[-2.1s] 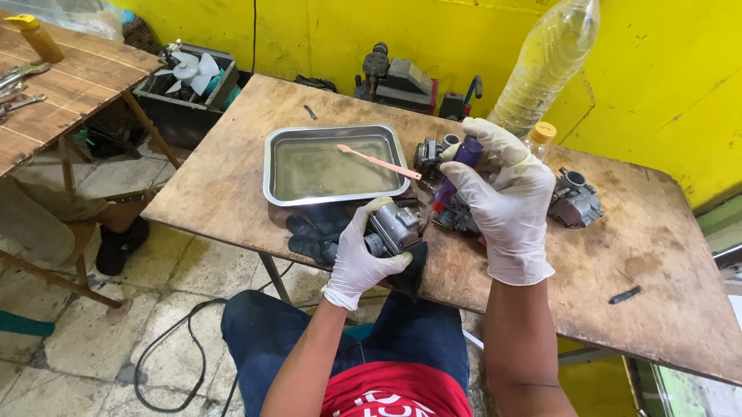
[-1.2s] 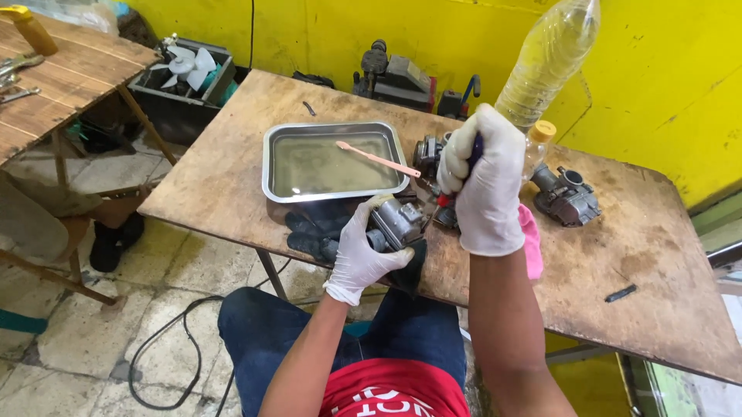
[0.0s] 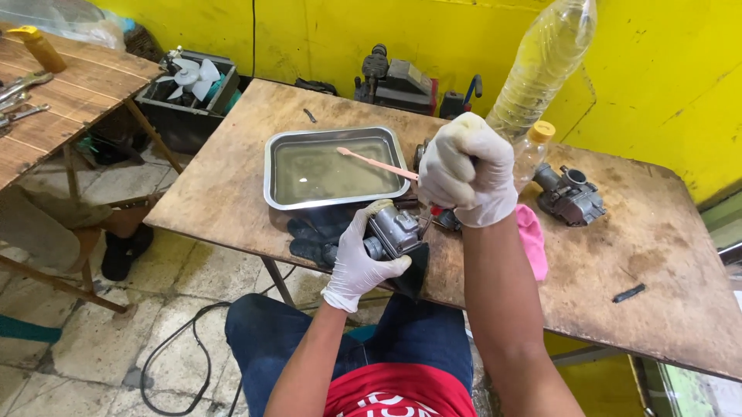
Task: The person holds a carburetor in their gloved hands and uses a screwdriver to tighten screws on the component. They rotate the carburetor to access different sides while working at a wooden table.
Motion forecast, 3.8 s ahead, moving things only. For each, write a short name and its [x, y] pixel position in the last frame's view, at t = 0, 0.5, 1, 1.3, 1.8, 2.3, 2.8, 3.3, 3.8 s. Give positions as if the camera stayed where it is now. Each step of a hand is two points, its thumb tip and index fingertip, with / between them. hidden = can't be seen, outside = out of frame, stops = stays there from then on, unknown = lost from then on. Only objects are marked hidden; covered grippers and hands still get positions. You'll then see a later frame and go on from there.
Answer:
purple-handled screwdriver: [445, 195] [444, 179] [444, 182] [441, 183] [443, 186] [443, 184] [448, 191] [445, 182] [444, 186]
right hand: [465, 136]/[476, 172] [476, 131]/[460, 103] [444, 134]/[465, 103] [428, 170]/[453, 122] [443, 169]/[461, 120] [454, 164]/[462, 102] [463, 139]/[455, 142] [471, 91]/[460, 151] [448, 167]/[454, 118]

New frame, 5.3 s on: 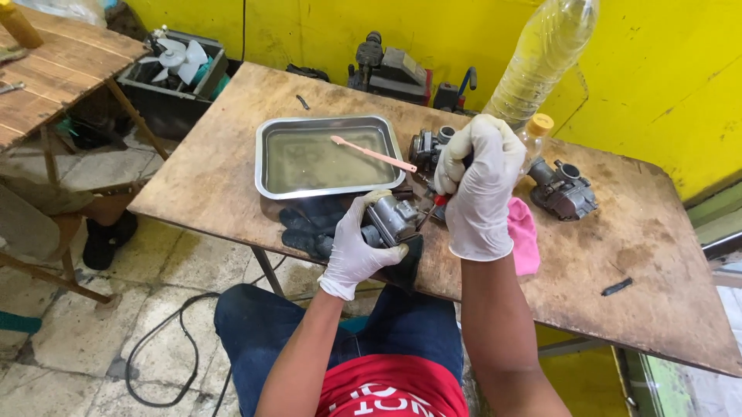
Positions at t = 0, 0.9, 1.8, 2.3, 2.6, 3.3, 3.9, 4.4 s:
purple-handled screwdriver: [450, 184] [454, 188] [456, 192] [436, 191] [433, 190] [415, 196] [421, 196] [412, 193]
right hand: [468, 123]/[461, 158] [468, 124]/[473, 159] [473, 128]/[465, 177] [469, 126]/[455, 174] [465, 124]/[447, 168] [406, 188]/[445, 128] [402, 194]/[440, 133] [396, 195]/[436, 133]

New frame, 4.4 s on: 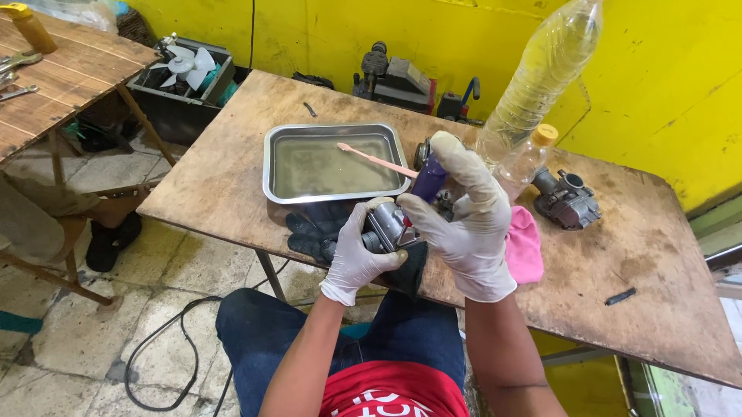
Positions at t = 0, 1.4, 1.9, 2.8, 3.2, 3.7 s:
right hand: [405, 198]/[445, 138] [411, 180]/[454, 123] [417, 194]/[446, 135] [418, 190]/[440, 131] [403, 183]/[416, 129] [418, 193]/[441, 123]

